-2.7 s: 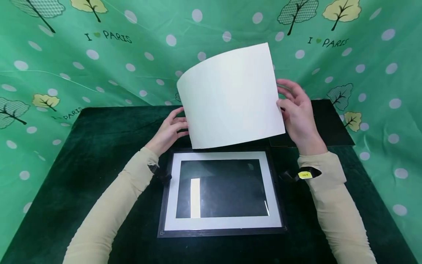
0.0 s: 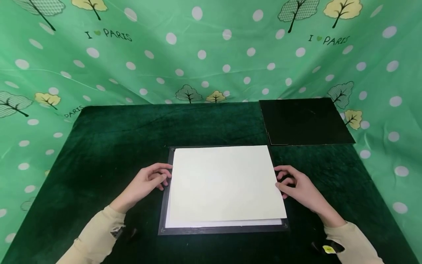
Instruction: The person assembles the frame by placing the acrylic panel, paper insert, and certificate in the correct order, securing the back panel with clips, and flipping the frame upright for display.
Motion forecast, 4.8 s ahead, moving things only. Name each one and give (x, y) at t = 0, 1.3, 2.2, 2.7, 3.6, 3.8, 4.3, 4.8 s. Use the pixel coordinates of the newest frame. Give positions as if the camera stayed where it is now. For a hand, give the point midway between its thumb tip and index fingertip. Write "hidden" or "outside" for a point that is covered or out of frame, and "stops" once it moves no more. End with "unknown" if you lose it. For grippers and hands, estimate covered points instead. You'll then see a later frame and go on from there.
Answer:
white certificate sheet: (225, 183) (220, 179) (218, 152) stops
black picture frame: (223, 229) (220, 180) (220, 156) stops
left hand: (166, 173) (162, 166) (163, 145) (163, 146) (165, 141) (174, 138) (203, 136) (220, 139)
right hand: (274, 176) (272, 168) (269, 145) (300, 134) (335, 125) (336, 124) (335, 123) (340, 118)

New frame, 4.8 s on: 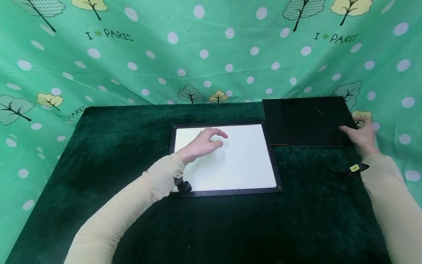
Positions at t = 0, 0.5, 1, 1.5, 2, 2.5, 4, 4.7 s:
black back panel with stand: (309, 122) (316, 121) (325, 119) (340, 115) (333, 120) (318, 127) (254, 155) (244, 169)
left hand: (222, 141) (236, 139) (257, 136) (264, 130) (277, 122) (265, 125) (208, 156) (196, 174)
right hand: (347, 119) (366, 114) (382, 109) (407, 108) (398, 115) (373, 125) (303, 151) (291, 161)

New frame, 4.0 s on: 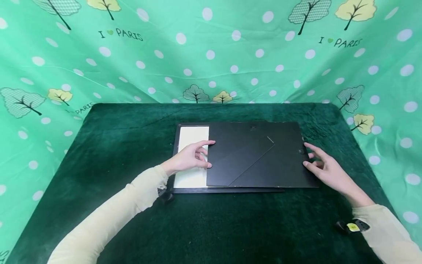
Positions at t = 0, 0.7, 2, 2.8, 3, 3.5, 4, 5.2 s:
black back panel with stand: (257, 154) (247, 168) (226, 170) (224, 160) (224, 160) (224, 157) stops
left hand: (211, 154) (200, 171) (177, 174) (179, 160) (177, 161) (181, 175) (181, 173) (177, 165)
right hand: (305, 153) (293, 162) (269, 169) (262, 173) (261, 179) (263, 177) (260, 171) (276, 156)

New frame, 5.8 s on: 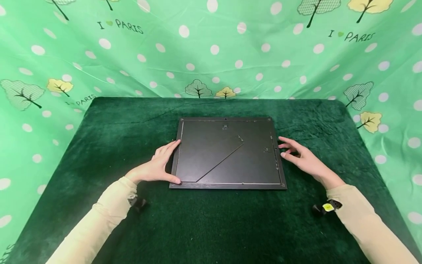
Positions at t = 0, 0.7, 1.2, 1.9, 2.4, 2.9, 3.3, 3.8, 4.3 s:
left hand: (177, 161) (176, 136) (177, 133) stops
right hand: (280, 145) (276, 135) (274, 125) (269, 125) stops

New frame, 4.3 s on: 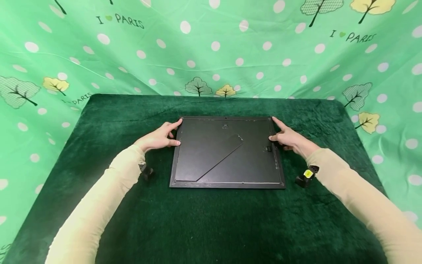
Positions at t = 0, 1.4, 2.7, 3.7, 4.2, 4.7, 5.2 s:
right hand: (271, 126) (239, 163) (238, 163) (220, 151) (221, 149) (224, 144) (226, 141)

